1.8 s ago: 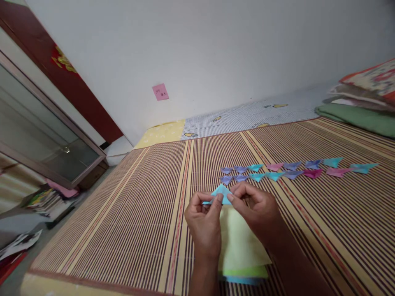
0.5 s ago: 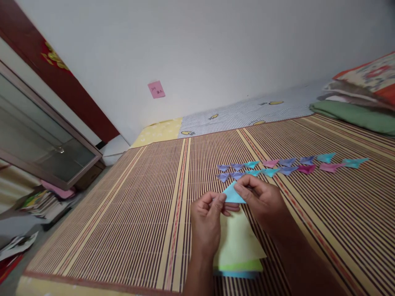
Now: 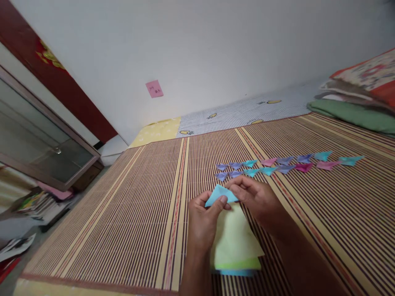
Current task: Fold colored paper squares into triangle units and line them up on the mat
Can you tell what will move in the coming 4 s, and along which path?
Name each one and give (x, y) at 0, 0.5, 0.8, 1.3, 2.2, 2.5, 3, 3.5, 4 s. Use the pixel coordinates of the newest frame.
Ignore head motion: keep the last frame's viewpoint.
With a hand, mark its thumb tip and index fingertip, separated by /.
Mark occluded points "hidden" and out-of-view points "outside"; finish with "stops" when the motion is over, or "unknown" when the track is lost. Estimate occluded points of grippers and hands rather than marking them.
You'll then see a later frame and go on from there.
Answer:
light blue origami paper: (220, 195) (214, 191) (214, 190) (210, 189) (214, 192) (212, 192) (215, 192) (220, 192) (214, 193)
left hand: (226, 195)/(226, 204) (218, 192)/(219, 199) (217, 190)/(218, 196) (213, 188)/(215, 196) (214, 190)/(216, 202) (215, 190)/(216, 202) (221, 195)/(219, 202) (210, 194)/(209, 204) (210, 190)/(202, 185)
right hand: (229, 186)/(228, 192) (221, 194)/(223, 199) (223, 191)/(220, 195) (226, 190)/(217, 191) (221, 200)/(222, 210) (223, 197)/(224, 212) (221, 197)/(227, 207) (225, 197)/(231, 206) (218, 198)/(222, 208)

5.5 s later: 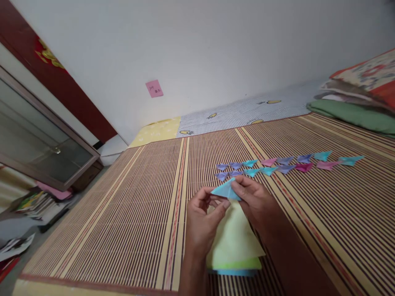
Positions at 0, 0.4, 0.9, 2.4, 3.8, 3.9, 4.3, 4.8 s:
light blue origami paper: (228, 190) (225, 191) (215, 187) (218, 189) (224, 195) (223, 196) (217, 197) (216, 194)
left hand: (229, 200)/(223, 196) (222, 194)/(224, 193) (215, 191)/(222, 196) (215, 197)/(214, 182) (213, 200)/(222, 176) (212, 200)/(222, 177) (211, 195)/(217, 181) (213, 193)/(212, 180)
right hand: (229, 182)/(229, 187) (227, 179)/(223, 187) (221, 184)/(224, 175) (225, 191)/(218, 195) (228, 191)/(222, 185) (229, 192)/(222, 187) (225, 194)/(216, 192) (221, 193)/(215, 183)

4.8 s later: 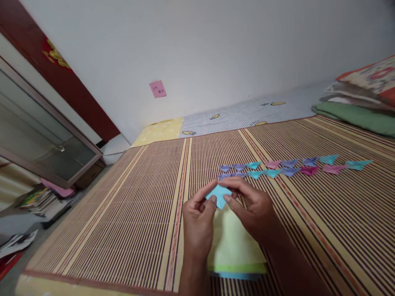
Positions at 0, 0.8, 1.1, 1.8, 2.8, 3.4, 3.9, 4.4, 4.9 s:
light blue origami paper: (220, 196) (225, 204) (229, 212) (232, 208) (221, 196) (220, 200) (216, 198) (216, 199) (214, 202)
left hand: (217, 194)/(216, 182) (222, 193)/(227, 200) (228, 199)/(231, 212) (234, 211)/(236, 201) (216, 194)/(221, 190) (217, 195)/(225, 198) (210, 191)/(209, 199) (208, 190)/(207, 197) (208, 190)/(206, 200)
right hand: (225, 195)/(219, 184) (225, 191)/(222, 196) (226, 196)/(226, 202) (227, 187)/(230, 194) (224, 192)/(221, 188) (222, 194)/(224, 201) stops

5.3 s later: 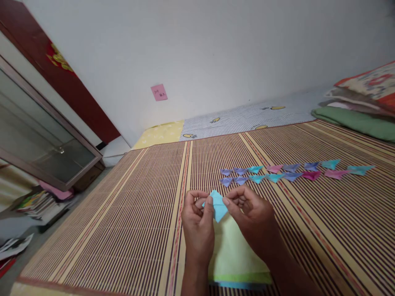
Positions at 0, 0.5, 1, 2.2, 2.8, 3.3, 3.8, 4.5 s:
light blue origami paper: (218, 206) (217, 203) (218, 203) (222, 202) (219, 206) (221, 207) (213, 194) (221, 205)
left hand: (212, 195)/(206, 200) (211, 195)/(206, 194) (212, 196)/(208, 193) (217, 196)/(219, 207) (219, 200)/(216, 207) (215, 197)/(213, 199) (211, 194)/(216, 203) (218, 197)/(211, 202)
right hand: (225, 198)/(229, 203) (227, 199)/(228, 208) (227, 200)/(223, 203) (228, 196)/(228, 207) (225, 200)/(225, 211) (225, 200)/(226, 206) (214, 208)/(214, 210) (226, 200)/(224, 199)

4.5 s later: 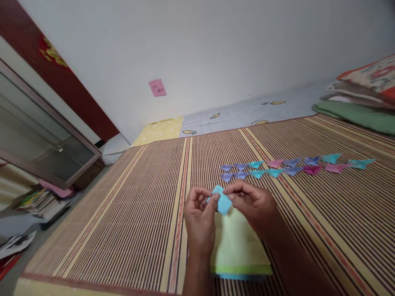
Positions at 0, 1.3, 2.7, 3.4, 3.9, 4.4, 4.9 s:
left hand: (219, 192)/(211, 197) (221, 206)/(220, 192) (214, 192)/(215, 198) (214, 191)/(210, 195) stops
right hand: (227, 194)/(225, 194) (225, 203)/(218, 202) (225, 195)/(227, 200) (224, 194)/(228, 196) (226, 194)/(226, 201) stops

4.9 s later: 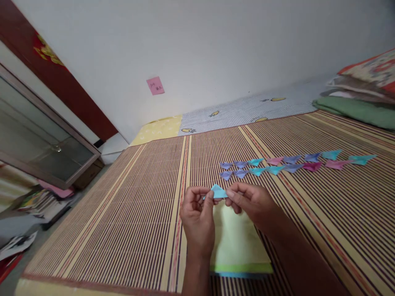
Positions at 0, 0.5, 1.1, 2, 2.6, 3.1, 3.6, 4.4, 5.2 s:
light blue origami paper: (217, 192) (217, 192) (221, 198) (220, 192) (212, 190) (211, 189) (219, 194) (227, 191) (230, 188)
left hand: (212, 190)/(209, 193) (211, 191)/(209, 193) (226, 194)/(219, 194) (218, 191)/(221, 201) (214, 190)/(213, 198) (214, 190)/(214, 199) (224, 197)/(221, 203) (229, 193)/(228, 194) (227, 196)/(226, 182)
right hand: (226, 191)/(226, 200) (226, 192)/(228, 202) (225, 188)/(225, 198) (225, 190)/(226, 199) (224, 193)/(225, 204) (222, 196)/(222, 205) (226, 193)/(222, 192) (232, 184)/(225, 184) (241, 190)/(231, 186)

